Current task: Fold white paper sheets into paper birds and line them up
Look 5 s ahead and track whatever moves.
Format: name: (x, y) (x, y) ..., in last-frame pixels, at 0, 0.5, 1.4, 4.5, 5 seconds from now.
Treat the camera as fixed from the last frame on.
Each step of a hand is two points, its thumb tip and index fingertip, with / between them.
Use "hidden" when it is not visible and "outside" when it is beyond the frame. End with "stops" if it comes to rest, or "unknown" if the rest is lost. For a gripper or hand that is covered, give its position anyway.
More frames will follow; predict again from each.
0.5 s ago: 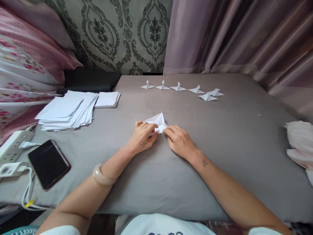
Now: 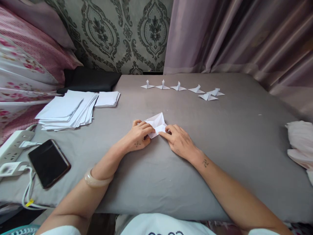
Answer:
white square paper sheet: (157, 125) (160, 123) (162, 122) (108, 97) (106, 96)
left hand: (148, 136)/(155, 135) (160, 131)/(157, 119) (157, 134)/(167, 133) (108, 105)/(107, 103) (107, 103)/(108, 104)
right hand: (169, 137)/(159, 134) (170, 136)/(161, 135) (169, 131)/(170, 127) unknown

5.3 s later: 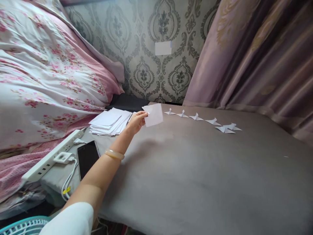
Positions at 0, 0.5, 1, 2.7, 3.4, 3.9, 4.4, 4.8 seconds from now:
white square paper sheet: (153, 115) (190, 150) (192, 153) (141, 116) (138, 109) (181, 144) (182, 153) (183, 149)
left hand: (148, 114)/(148, 115) (181, 140)/(180, 145) (186, 148)/(185, 149) (140, 122)/(141, 122) (135, 110)/(135, 113) (177, 139)/(173, 140) (178, 152)/(177, 149) (174, 152)/(175, 154)

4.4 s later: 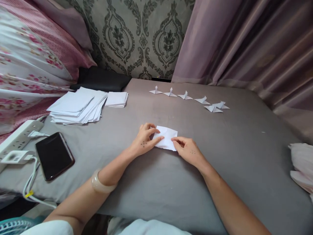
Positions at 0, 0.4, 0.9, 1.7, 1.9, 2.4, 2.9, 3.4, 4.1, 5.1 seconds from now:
white square paper sheet: (166, 138) (167, 134) (168, 133) (170, 133) (173, 128) (166, 137) (167, 133) stops
left hand: (162, 138)/(161, 134) (157, 137)/(159, 139) (159, 133)/(155, 135) (168, 138)/(166, 135) (165, 130)/(165, 132) (163, 135)/(163, 134) (160, 138)/(162, 138) (162, 134)/(160, 136) (162, 136)/(167, 137) (162, 137)/(162, 137)
right hand: (174, 142)/(170, 141) (172, 149)/(173, 141) (175, 136)/(179, 142) (181, 134)/(180, 128) (186, 132)/(187, 127) (173, 144)/(165, 137) (171, 138)/(169, 140) (171, 136)/(173, 140) (172, 135)/(170, 134) (170, 139)/(167, 135)

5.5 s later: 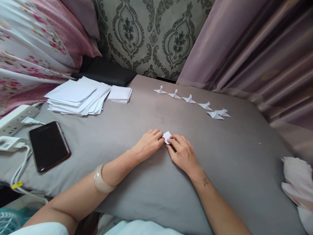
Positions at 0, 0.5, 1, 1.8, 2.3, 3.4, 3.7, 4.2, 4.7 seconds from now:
white square paper sheet: (167, 137) (168, 135) (168, 135) (168, 135) (167, 136) (175, 137) (173, 138) (175, 142) (175, 141)
left hand: (162, 142)/(161, 142) (162, 137)/(162, 138) (162, 135)/(160, 137) (163, 142)/(163, 143) (158, 142)/(158, 144) (170, 140)/(171, 137) (171, 139)/(168, 136) (172, 141)/(171, 138) (175, 147)/(174, 131)
right hand: (169, 145)/(166, 142) (173, 139)/(171, 139) (172, 137)/(173, 140) (171, 142)/(164, 138) (178, 145)/(171, 142) (174, 141)/(178, 132) (178, 140)/(176, 133) (182, 139)/(175, 136) (179, 139)/(180, 132)

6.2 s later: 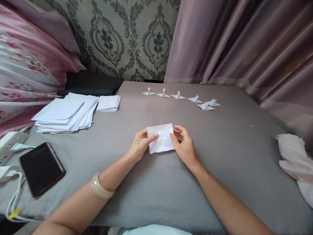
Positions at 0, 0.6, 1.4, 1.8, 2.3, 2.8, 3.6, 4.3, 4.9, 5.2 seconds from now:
white square paper sheet: (160, 138) (155, 132) (157, 130) (157, 130) (157, 130) (156, 130) (160, 129) (160, 130) (159, 127) (159, 133)
left hand: (161, 136)/(160, 132) (152, 132)/(145, 120) (157, 136)/(155, 137) (157, 136)/(156, 137) (158, 136)/(156, 137) (147, 139)/(148, 141) (157, 139)/(160, 140) (163, 146)/(167, 139) (157, 134)/(152, 122) (154, 140)/(158, 142)
right hand: (171, 135)/(172, 129) (167, 143)/(162, 138) (167, 138)/(167, 139) (167, 137)/(167, 139) (171, 138)/(166, 136) (168, 144)/(158, 138) (170, 144)/(160, 141) (180, 142)/(171, 143) (171, 134)/(167, 135) (174, 138)/(168, 139)

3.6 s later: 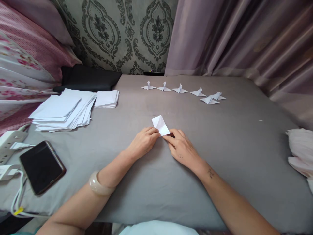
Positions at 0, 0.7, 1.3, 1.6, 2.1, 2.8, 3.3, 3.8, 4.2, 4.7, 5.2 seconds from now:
left hand: (158, 137)/(161, 137) (164, 143)/(168, 136) (157, 131)/(152, 119) (155, 137)/(159, 139) (161, 137)/(157, 141) (151, 138)/(157, 138) (161, 138)/(162, 138) (160, 140)/(163, 140) (160, 140)/(162, 141) (158, 142)/(167, 140) (160, 141)/(172, 138)
right hand: (171, 141)/(161, 138) (182, 139)/(173, 140) (172, 131)/(169, 132) (175, 135)/(170, 136) (171, 138)/(170, 139) (172, 142)/(165, 140) (174, 144)/(164, 143) (172, 138)/(171, 135) (177, 137)/(168, 138) (181, 136)/(174, 138) (175, 134)/(172, 135)

